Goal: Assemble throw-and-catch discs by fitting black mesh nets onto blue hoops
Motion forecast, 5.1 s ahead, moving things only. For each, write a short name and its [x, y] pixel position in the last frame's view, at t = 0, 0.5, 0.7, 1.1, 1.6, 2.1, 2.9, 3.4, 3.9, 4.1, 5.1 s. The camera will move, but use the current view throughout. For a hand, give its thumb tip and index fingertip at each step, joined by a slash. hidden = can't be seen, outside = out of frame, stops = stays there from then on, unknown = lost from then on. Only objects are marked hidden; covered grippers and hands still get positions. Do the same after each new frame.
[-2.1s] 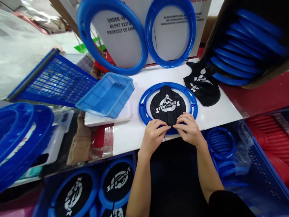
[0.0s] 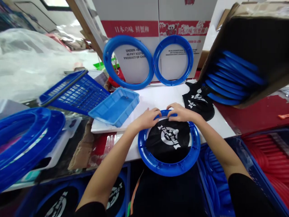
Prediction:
blue plastic hoop: [169, 142] [169, 144] [169, 144] [169, 143] [169, 144] [169, 144] [176, 129] [170, 129] [166, 148] stops
black mesh net with Throw Ball logo: [169, 139] [168, 138] [168, 137] [169, 138] [168, 137] [168, 137] [172, 125] [169, 126] [166, 145] stops
left hand: [158, 120]/[162, 120] [165, 120]/[165, 118] [163, 116]/[161, 116] [162, 115]/[162, 117] [162, 114]/[161, 117] [160, 114]/[161, 115] [156, 117]/[156, 111] [160, 117]/[158, 115] [164, 126]/[165, 123] [163, 124]/[162, 124] [162, 116]/[163, 117]
right hand: [169, 119]/[168, 119] [166, 115]/[166, 116] [166, 114]/[166, 116] [166, 115]/[164, 116] [167, 114]/[164, 115] [170, 114]/[163, 116] [185, 104]/[182, 104] [176, 119]/[176, 118] [166, 126]/[165, 125] [167, 125]/[165, 123] [167, 117]/[166, 118]

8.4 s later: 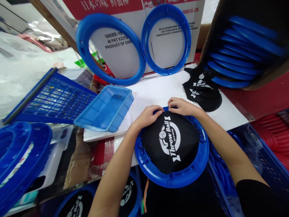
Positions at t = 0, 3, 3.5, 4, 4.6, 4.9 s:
blue plastic hoop: [172, 147] [167, 145] [172, 147] [173, 151] [175, 155] [176, 156]
black mesh net with Throw Ball logo: [170, 140] [166, 139] [171, 141] [173, 146] [174, 148] [175, 148]
left hand: [162, 112]/[164, 113] [160, 113]/[157, 113] [164, 118]/[166, 113] [168, 124]/[166, 122] [167, 120]/[166, 120] [166, 116]/[167, 119]

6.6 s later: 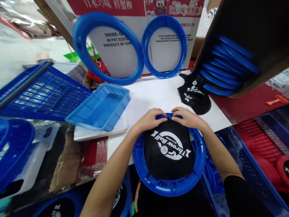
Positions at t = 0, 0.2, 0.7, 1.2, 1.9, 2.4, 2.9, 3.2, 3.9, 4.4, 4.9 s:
blue plastic hoop: [169, 154] [169, 155] [169, 154] [168, 155] [169, 156] [170, 143] [168, 138] [170, 138] [169, 138] [170, 150] [170, 151]
black mesh net with Throw Ball logo: [169, 148] [169, 148] [169, 148] [168, 148] [169, 150] [169, 138] [167, 134] [169, 135] [170, 135] [171, 145] [170, 145]
left hand: [166, 118]/[167, 118] [168, 118]/[168, 119] [166, 116]/[167, 119] [166, 116]/[168, 115] [167, 120]/[167, 122] [153, 117]/[152, 111] [152, 115]/[155, 116] [150, 120]/[156, 117] [161, 121]/[165, 118] [164, 129]/[161, 128] [158, 123]/[158, 121]
right hand: [173, 118]/[174, 120] [172, 117]/[174, 120] [171, 116]/[173, 119] [172, 117]/[174, 119] [171, 117]/[173, 119] [184, 130]/[186, 127] [176, 125]/[178, 119] [177, 125]/[180, 120] [181, 115]/[181, 115] [179, 118]/[179, 118] [179, 118]/[179, 118]

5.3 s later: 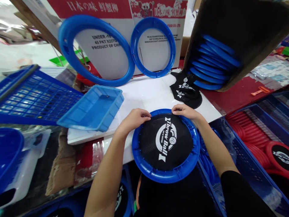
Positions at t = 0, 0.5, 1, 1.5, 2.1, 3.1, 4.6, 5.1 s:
left hand: [149, 118]/[151, 119] [150, 118]/[152, 118] [149, 122]/[148, 123] [152, 125]/[150, 123] [147, 119]/[146, 120] [148, 118]/[149, 117] [152, 112]/[155, 111] [152, 114]/[156, 116]
right hand: [173, 113]/[173, 114] [173, 113]/[173, 114] [173, 112]/[172, 114] [176, 111]/[172, 113] [169, 116]/[171, 116] [168, 118]/[166, 117] [170, 111]/[170, 114] [170, 111]/[169, 114]

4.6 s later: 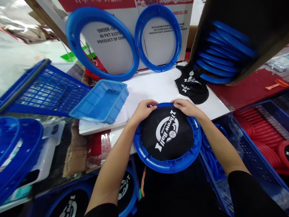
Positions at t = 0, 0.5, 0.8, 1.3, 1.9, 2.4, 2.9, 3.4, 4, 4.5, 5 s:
left hand: [156, 107]/[159, 105] [155, 109]/[160, 111] [158, 107]/[160, 110] [157, 110]/[160, 110] [158, 111]/[160, 109] [163, 115]/[166, 110] [163, 120]/[163, 115] [163, 111]/[163, 113] [164, 110]/[163, 112] stops

